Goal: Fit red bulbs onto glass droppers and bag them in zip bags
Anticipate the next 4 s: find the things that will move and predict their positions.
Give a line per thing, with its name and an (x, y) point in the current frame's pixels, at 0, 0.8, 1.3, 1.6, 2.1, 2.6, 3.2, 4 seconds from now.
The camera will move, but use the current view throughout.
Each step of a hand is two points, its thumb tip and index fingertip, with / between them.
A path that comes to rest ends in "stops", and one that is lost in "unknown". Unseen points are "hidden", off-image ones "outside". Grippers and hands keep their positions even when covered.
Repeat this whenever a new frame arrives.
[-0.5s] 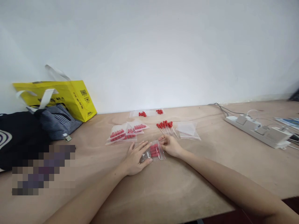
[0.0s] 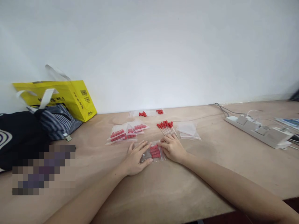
glass dropper with red bulb: hidden hidden (173, 129) (172, 128) (170, 139) (167, 142) (159, 148) (153, 152)
right hand: (162, 146)/(156, 145) (159, 147)/(153, 146) (174, 128)/(174, 127) (171, 128)/(172, 125) (169, 137)/(172, 129) (168, 138)/(169, 137) (163, 147)/(163, 144) (159, 152)/(161, 157)

